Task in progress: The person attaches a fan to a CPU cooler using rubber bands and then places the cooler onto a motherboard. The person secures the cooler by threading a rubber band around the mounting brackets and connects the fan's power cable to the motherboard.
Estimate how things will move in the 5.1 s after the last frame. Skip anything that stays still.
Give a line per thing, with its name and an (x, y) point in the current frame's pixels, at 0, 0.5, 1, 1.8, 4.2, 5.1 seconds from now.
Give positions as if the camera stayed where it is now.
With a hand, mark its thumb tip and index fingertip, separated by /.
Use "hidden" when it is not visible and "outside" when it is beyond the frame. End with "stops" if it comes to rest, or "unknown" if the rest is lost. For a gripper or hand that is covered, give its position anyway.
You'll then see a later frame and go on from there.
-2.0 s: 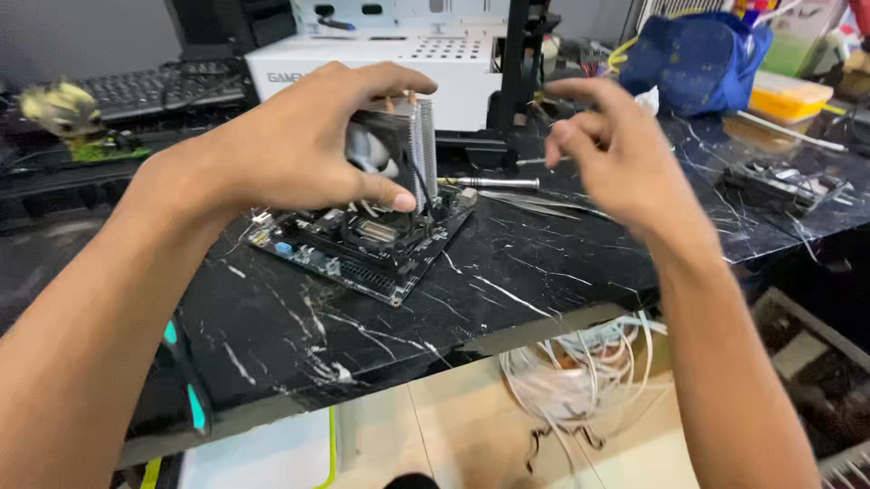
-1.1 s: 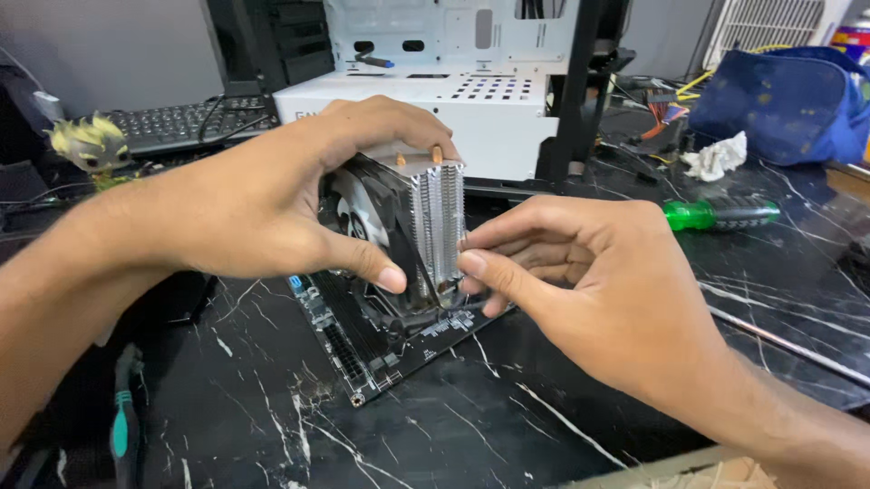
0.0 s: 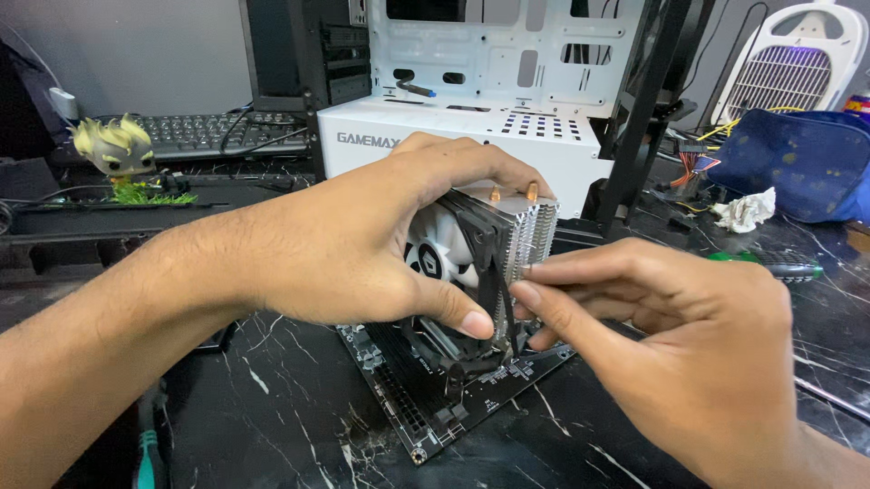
tower CPU cooler with fan: (489, 265) (479, 262) (485, 257) (483, 254) (490, 259) (505, 255)
black motherboard: (455, 364) (455, 364) (455, 364) (455, 364) (462, 365) (470, 339)
thin wire fan clip: (522, 278) (539, 289) (554, 297) (520, 279) hidden (510, 290)
left hand: (485, 339)/(537, 204) (485, 341)/(521, 217) (491, 339)/(532, 212) (484, 336)/(531, 194) (506, 362)/(530, 189) (473, 371)/(511, 170)
right hand: (521, 291)/(526, 278) (523, 292)/(529, 295) (536, 294)/(546, 290) (516, 290)/(519, 283) unknown

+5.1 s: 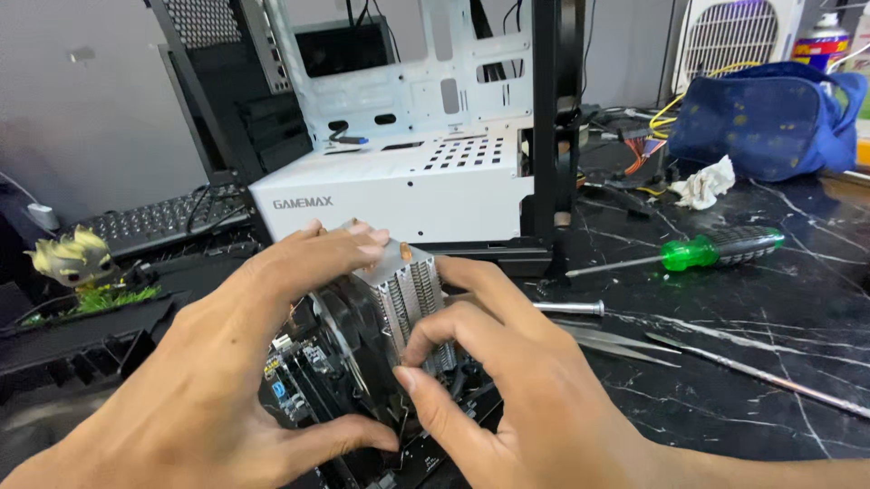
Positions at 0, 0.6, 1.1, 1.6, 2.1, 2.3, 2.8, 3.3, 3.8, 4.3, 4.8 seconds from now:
tower CPU cooler with fan: (391, 319) (386, 322) (387, 326) (396, 331) (399, 334) (405, 331) (410, 329) (412, 325) (407, 327) (394, 326) (403, 320)
black motherboard: (381, 407) (396, 425) stops
thin wire fan clip: (397, 356) (404, 361) (417, 350) (415, 352) (419, 338) (429, 336) (433, 344) (444, 327) (465, 378) (450, 372) (449, 358)
left hand: (388, 440)/(379, 235) (375, 400)/(363, 269) (361, 401)/(355, 268) (365, 409)/(363, 273) (366, 411)/(367, 283) (375, 421)/(380, 281) (379, 420)/(386, 287) (374, 404)/(393, 309) (363, 403)/(380, 323) (345, 380)/(370, 329) (354, 383)/(370, 328)
right hand: (408, 374)/(415, 369) (416, 371)/(417, 367) (425, 370)/(436, 354) (427, 358)/(427, 347) (430, 355)/(423, 338) (427, 354)/(438, 342) (427, 349)/(441, 349) (442, 346)/(457, 332) (449, 403)/(466, 362) (433, 391)/(458, 387) (441, 371)/(454, 372)

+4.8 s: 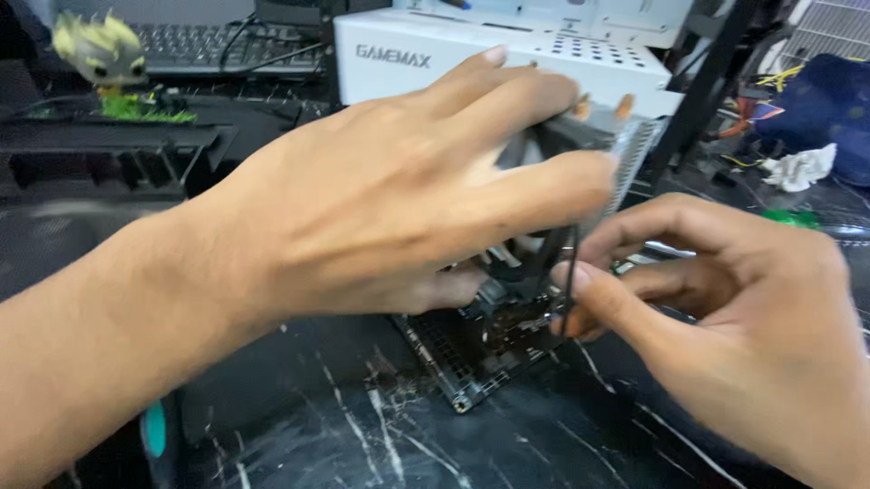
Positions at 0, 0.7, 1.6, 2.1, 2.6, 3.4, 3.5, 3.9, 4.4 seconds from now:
tower CPU cooler with fan: (574, 193) (564, 204) (560, 202) stops
thin wire fan clip: (576, 255) (581, 228) (574, 224) (573, 218) (574, 214) (581, 213) (581, 212) (581, 208) (587, 201)
left hand: (460, 257)/(569, 184) (458, 279)/(572, 172) (483, 255)/(586, 152) (486, 258)/(587, 142) (474, 260)/(574, 176) (488, 252)/(575, 167) (487, 257)/(575, 170) (487, 258)/(579, 169) (487, 261)/(573, 174)
right hand: (563, 268)/(577, 272) (582, 244)/(590, 231) (581, 236)/(588, 241) (575, 230)/(583, 243) (577, 230)/(583, 238) (584, 229)/(605, 234) (583, 228)/(607, 234) (584, 228)/(613, 232) (586, 224)/(621, 233)

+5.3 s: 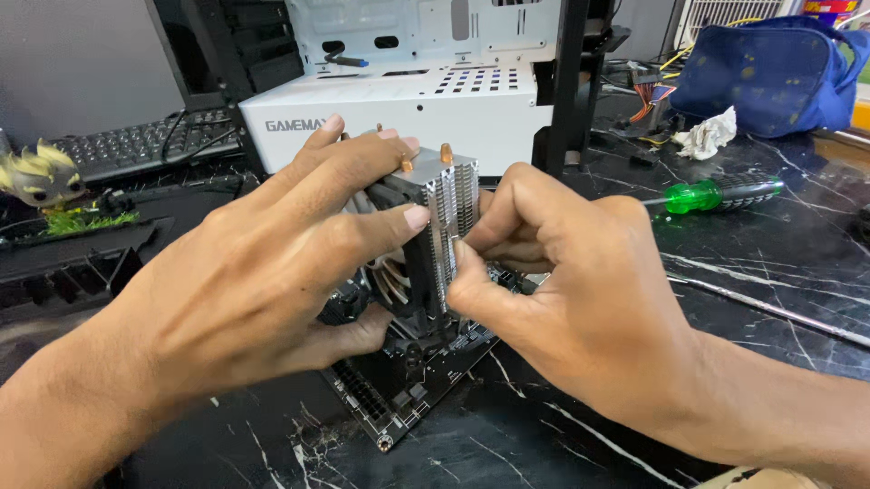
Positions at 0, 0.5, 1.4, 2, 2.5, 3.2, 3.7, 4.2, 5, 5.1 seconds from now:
black motherboard: (419, 340) (419, 340) (421, 329) (435, 306) (434, 303) (429, 300) (431, 308) stops
thin wire fan clip: (453, 240) (450, 240) (443, 251) (439, 237) (429, 236) (419, 243) (413, 244) (416, 242) stops
left hand: (385, 301)/(413, 220) (388, 297)/(405, 223) (384, 306)/(395, 206) (375, 305)/(401, 157) (379, 315)/(392, 176) (387, 305)/(393, 148) (382, 300)/(386, 152) (383, 290)/(373, 147) (388, 296)/(377, 174) (389, 297)/(376, 170)
right hand: (450, 254)/(491, 260) (450, 254)/(495, 260) (469, 255)/(491, 174) (461, 254)/(418, 124) (449, 250)/(429, 164) (435, 260)/(422, 158) (430, 254)/(418, 122) (428, 252)/(391, 101) (437, 246)/(360, 155) (441, 249)/(376, 137)

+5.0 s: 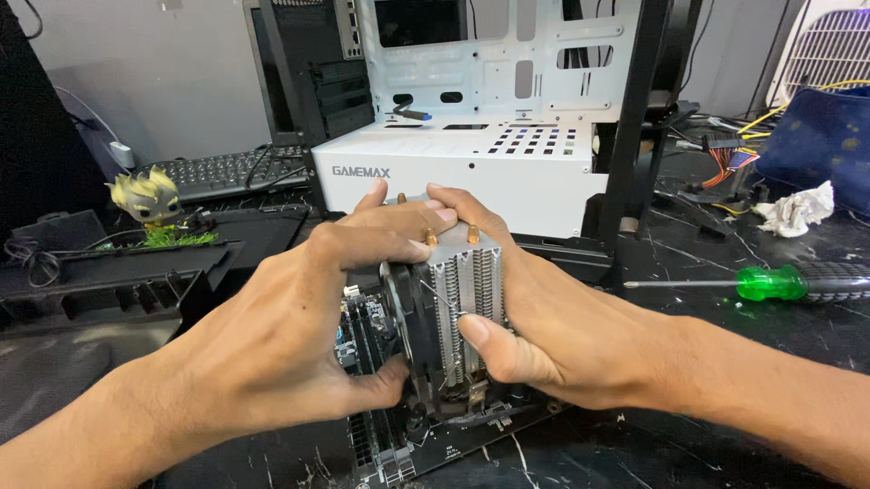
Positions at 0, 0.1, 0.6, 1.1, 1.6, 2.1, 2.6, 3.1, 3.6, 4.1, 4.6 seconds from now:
tower CPU cooler with fan: (446, 306) (445, 304) (448, 304) (446, 308) (437, 310) (425, 309) (429, 307) (438, 306) (436, 302) (433, 308) (441, 307)
black motherboard: (451, 383) (450, 383) (466, 377) (464, 377) (438, 393) (420, 397) (421, 399) (445, 403) (444, 391) (438, 391) (452, 384)
thin wire fan clip: (450, 314) (448, 315) (457, 325) (443, 325) (449, 332) (434, 332) (436, 328) (448, 335) (434, 327) stops
left hand: (413, 359)/(412, 248) (414, 360)/(412, 245) (413, 367)/(403, 252) (401, 377)/(423, 233) (321, 294)/(391, 178) (347, 255)/(418, 198) (389, 224)/(419, 167) (466, 297)/(408, 165) (410, 427)/(369, 198) (434, 422)/(377, 190) (421, 390)/(420, 258)
right hand: (459, 328)/(404, 221) (464, 330)/(420, 206) (481, 341)/(427, 189) (463, 349)/(422, 202) (481, 320)/(443, 243) (465, 330)/(433, 258) (496, 344)/(467, 220) (460, 335)/(422, 189) (419, 373)/(412, 178) (447, 349)/(415, 163) (449, 341)/(421, 162)

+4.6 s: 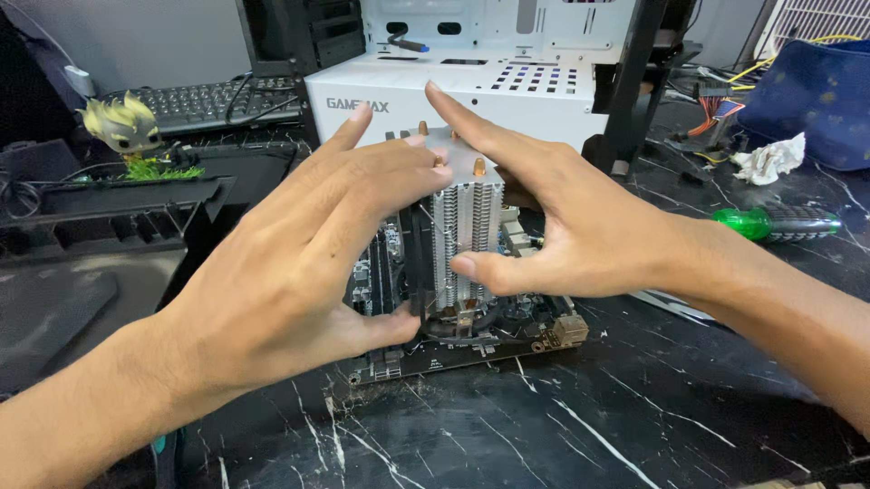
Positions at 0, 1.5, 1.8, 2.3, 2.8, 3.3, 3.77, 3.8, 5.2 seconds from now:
tower CPU cooler with fan: (451, 228) (450, 226) (445, 224) (442, 225) (426, 226) (420, 230) (422, 224) (424, 224) (455, 225)
black motherboard: (459, 299) (440, 307) (444, 302) (458, 306) (447, 305) stops
thin wire fan clip: (447, 250) (455, 247) (449, 248) (441, 255) (417, 255) (411, 258) (399, 259) (401, 259) (428, 259)
left hand: (427, 307)/(438, 177) (420, 305)/(419, 111) (372, 311)/(364, 109) (463, 226)/(360, 63) (408, 193)/(372, 71) (323, 75)/(393, 84) (418, 191)/(395, 143) (426, 189)/(407, 142) (423, 151)/(446, 44)
right hand: (457, 261)/(434, 83) (479, 280)/(445, 165) (501, 300)/(492, 89) (474, 294)/(454, 121) (448, 299)/(458, 120) (471, 286)/(463, 110) (677, 246)/(659, 91) (688, 254)/(666, 101) (562, 346)/(536, 276)

